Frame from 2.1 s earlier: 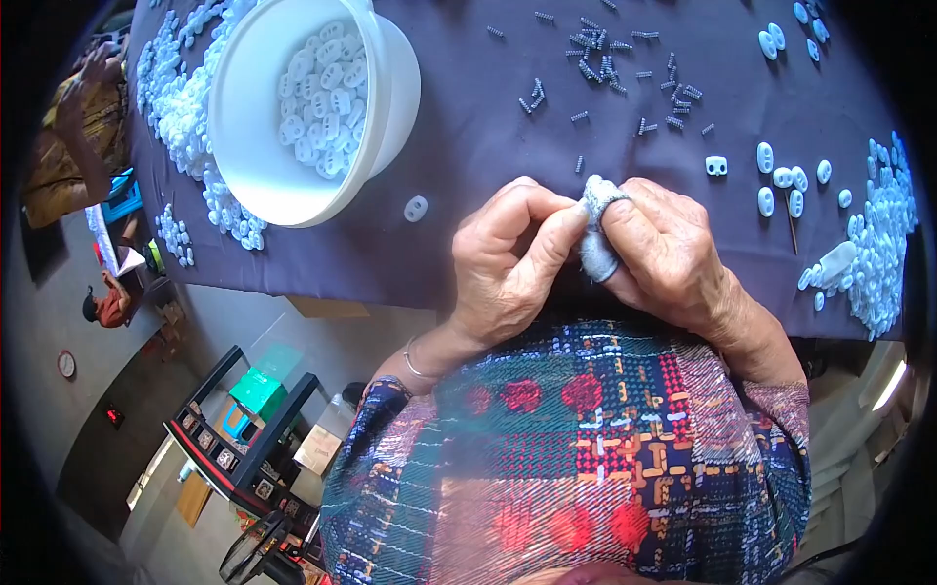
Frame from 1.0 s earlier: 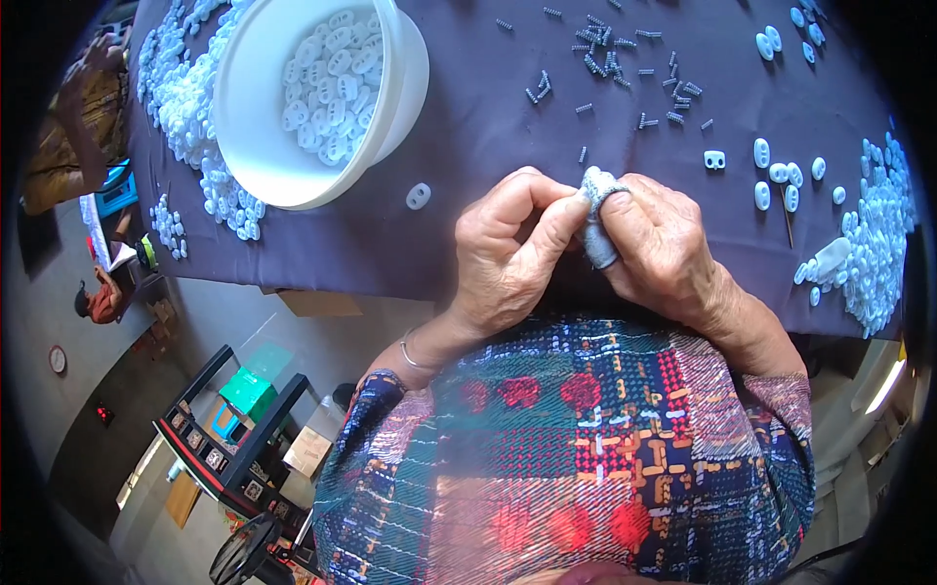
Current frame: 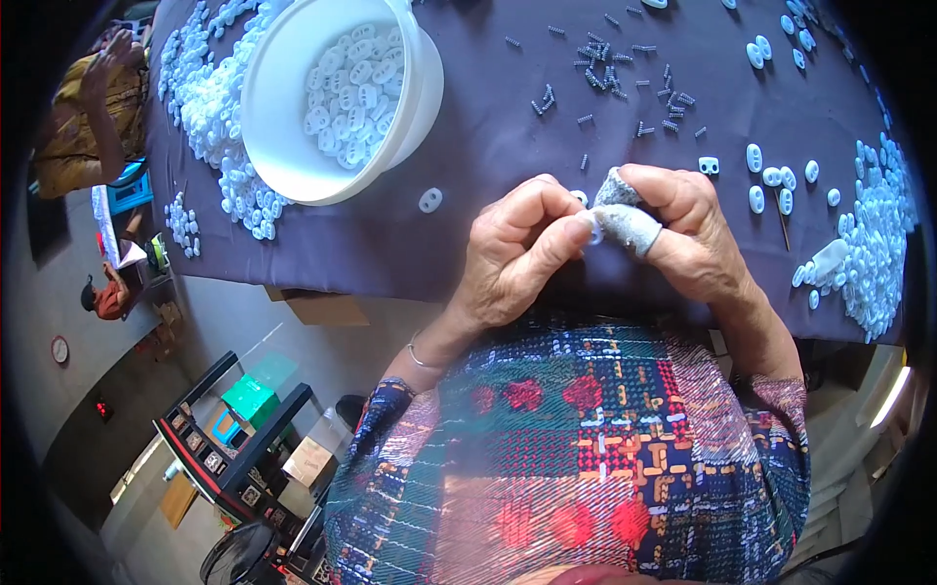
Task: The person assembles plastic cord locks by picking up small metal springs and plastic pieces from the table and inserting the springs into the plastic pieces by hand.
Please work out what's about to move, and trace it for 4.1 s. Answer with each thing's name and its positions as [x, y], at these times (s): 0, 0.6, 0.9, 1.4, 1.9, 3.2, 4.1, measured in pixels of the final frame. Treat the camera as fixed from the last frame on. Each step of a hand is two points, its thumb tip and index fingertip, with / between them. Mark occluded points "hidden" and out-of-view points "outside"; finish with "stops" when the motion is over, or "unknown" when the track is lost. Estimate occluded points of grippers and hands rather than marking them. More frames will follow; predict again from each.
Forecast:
white oval cord lock shell: [593, 231] [549, 189] [541, 170] [576, 181] stops
left hand: [582, 224]/[577, 235] [529, 182]/[549, 199] [514, 158]/[544, 182] [499, 175]/[519, 186] [584, 195]/[579, 182] [706, 219]/[710, 217] [672, 335]/[732, 323]
right hand: [609, 225]/[611, 222] [633, 164]/[629, 172] [636, 163]/[630, 171] [637, 165]/[629, 170] [760, 142]/[731, 119] unknown

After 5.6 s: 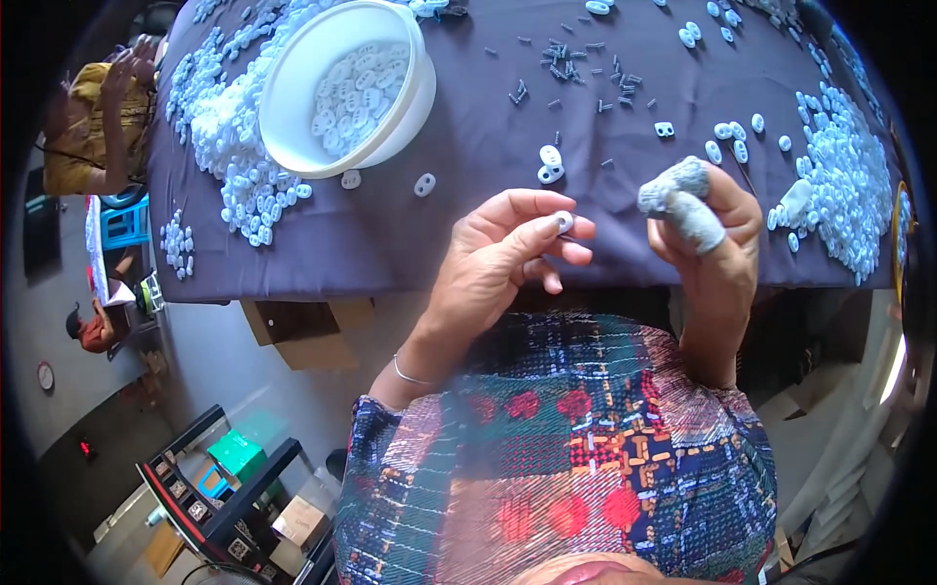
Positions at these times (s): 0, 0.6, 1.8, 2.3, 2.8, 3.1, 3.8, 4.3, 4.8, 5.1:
white oval cord lock shell: [562, 222] [553, 226] [538, 227] [528, 222] [529, 228] [532, 228] [539, 235] stops
small white two-hole plunger: hidden [587, 222] [577, 231] [555, 222] [556, 230] [559, 227] [555, 231] [552, 238] stops
small metal spring: hidden [574, 223] [562, 229] [544, 223] [546, 230] [548, 227] hidden hidden hidden hidden
left hand: [551, 217]/[567, 200] [550, 225]/[556, 204] [526, 224]/[532, 208] [510, 220]/[519, 214] [520, 231]/[524, 219] [527, 232]/[532, 213] [533, 239]/[536, 227] [536, 243]/[537, 229] unknown
right hand: [680, 205]/[663, 197] [604, 233]/[598, 220] [584, 239]/[579, 233] [569, 230]/[566, 226] [570, 239]/[570, 234] [571, 239]/[572, 230] [574, 246]/[581, 241] [571, 247]/[576, 243] [569, 253]/[571, 251] [565, 256]/[569, 256]

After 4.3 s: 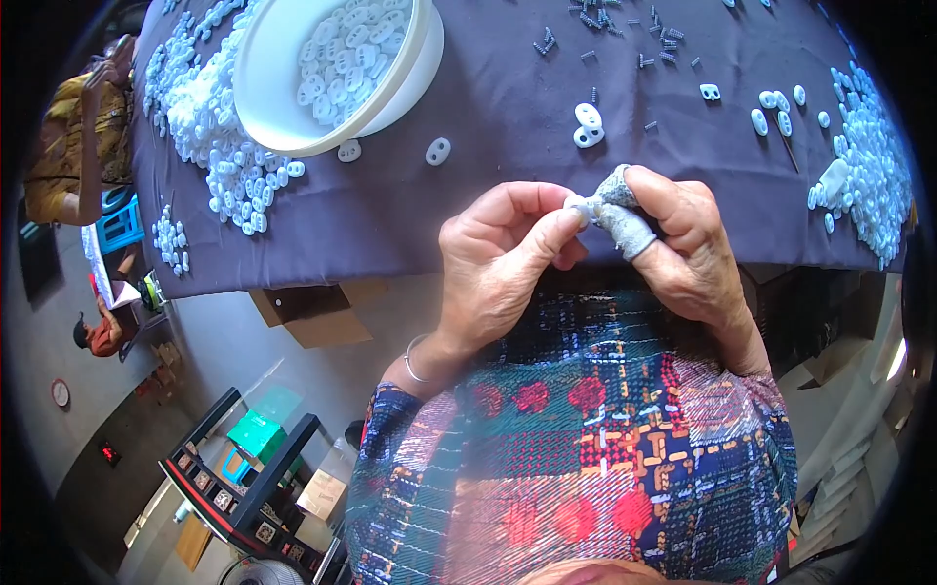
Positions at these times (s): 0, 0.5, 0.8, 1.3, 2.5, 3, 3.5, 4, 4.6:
white oval cord lock shell: [577, 209] [576, 215] [575, 211] [578, 196] [590, 205] [588, 210] hidden hidden [559, 222]
right hand: [612, 218]/[617, 215] [610, 226]/[612, 223] [607, 229]/[611, 229] [583, 227]/[596, 184] [597, 238]/[604, 203] [601, 241]/[606, 212] [587, 243]/[595, 220] [589, 257]/[591, 231] [627, 208]/[624, 153]

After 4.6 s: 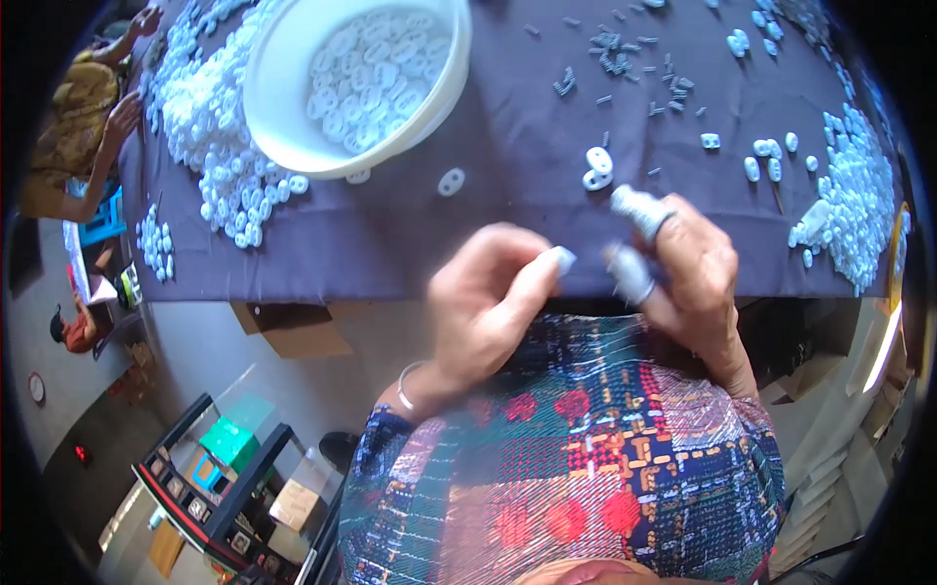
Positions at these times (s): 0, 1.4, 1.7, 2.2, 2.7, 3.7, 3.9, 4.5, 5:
white oval cord lock shell: [599, 159] hidden [598, 181] [593, 180] stops
white oval cord lock shell: [596, 178] [600, 159] stops
small white two-hole plunger: [710, 140] hidden hidden hidden hidden [580, 231] [580, 232] [578, 225] [586, 230]
left hand: [549, 264]/[550, 258] [579, 167]/[564, 150] [588, 152]/[577, 138] [631, 164]/[630, 153] [568, 198]/[568, 188] [563, 234]/[564, 228] [566, 239]/[561, 232] [572, 234]/[563, 232] [570, 231]/[567, 228]
right hand: [622, 248]/[626, 200] [696, 174]/[708, 157] [695, 183]/[701, 155] [710, 181]/[713, 160] [692, 194]/[692, 177] [601, 238]/[604, 229] [599, 239]/[606, 234] [594, 239]/[599, 231] [596, 230]/[597, 228]

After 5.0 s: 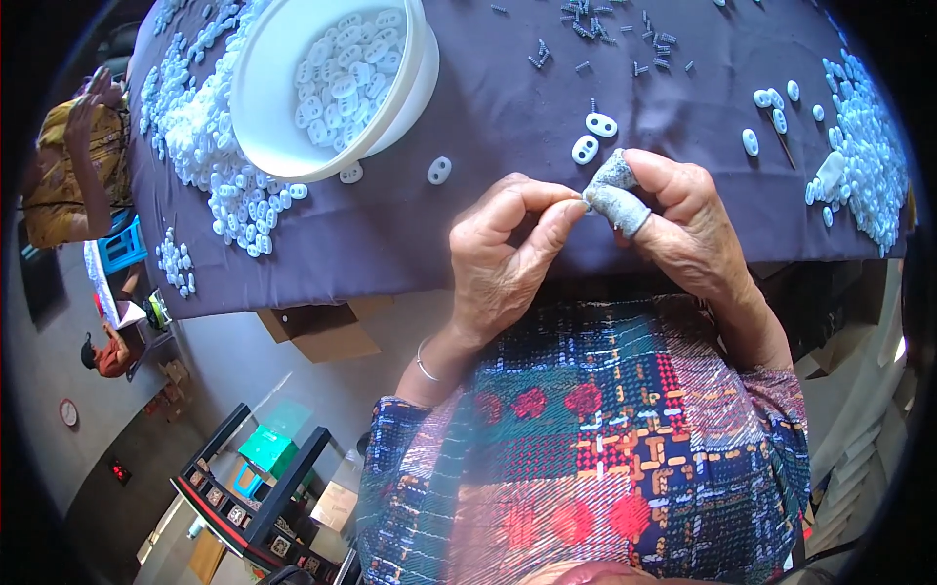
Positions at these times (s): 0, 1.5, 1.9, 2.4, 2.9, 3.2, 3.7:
small white two-hole plunger: [587, 202] [572, 172] [567, 185] [572, 187] [589, 211] [588, 202] [573, 210]
left hand: [570, 205]/[567, 202] [566, 182]/[558, 175] [543, 179]/[538, 170] [559, 198]/[552, 179] [579, 222]/[571, 205] [586, 227]/[589, 218] [569, 224]/[546, 189]
right hand: [598, 201]/[600, 199] [608, 194]/[597, 197] [627, 204]/[615, 176] [628, 230]/[632, 204] [617, 220]/[609, 195] [601, 221]/[597, 207] [591, 226]/[587, 213]

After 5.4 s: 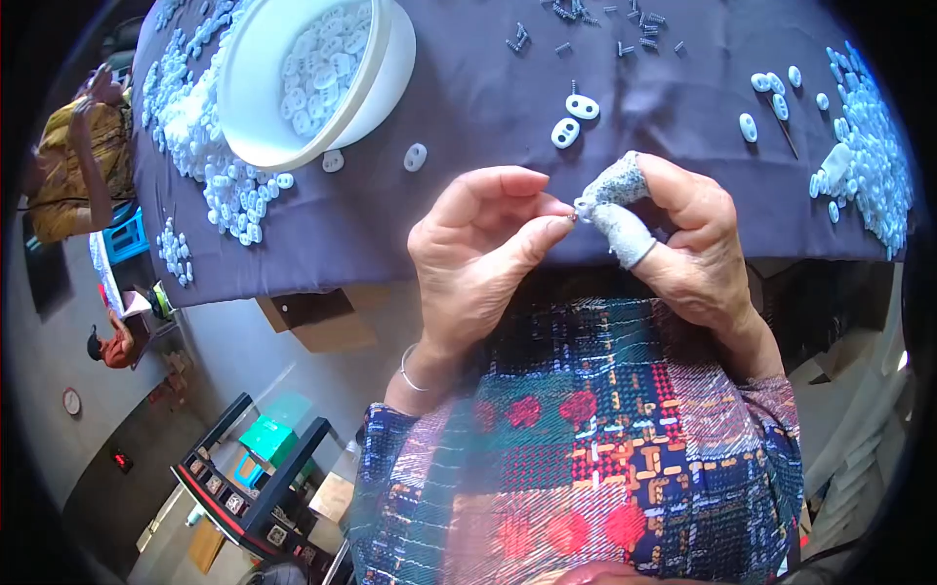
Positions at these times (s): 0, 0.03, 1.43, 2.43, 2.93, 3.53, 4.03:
small white two-hole plunger: [581, 209] [580, 211] [581, 192] [580, 187] [582, 186] [582, 191] [594, 191]
small metal spring: [572, 216] [572, 218] [567, 195] [570, 191] [572, 189] [576, 191] [580, 194]
left hand: [559, 223]/[535, 177] [559, 223]/[535, 177] [551, 201]/[535, 147] [564, 183]/[557, 195] [565, 187]/[558, 196] [569, 190]/[561, 204] [578, 202]/[563, 198]
right hand: [606, 217]/[604, 209] [606, 218]/[603, 209] [595, 198]/[595, 193] [595, 198]/[594, 192] [594, 195]/[591, 182] [599, 197]/[596, 193] [609, 193]/[605, 195]

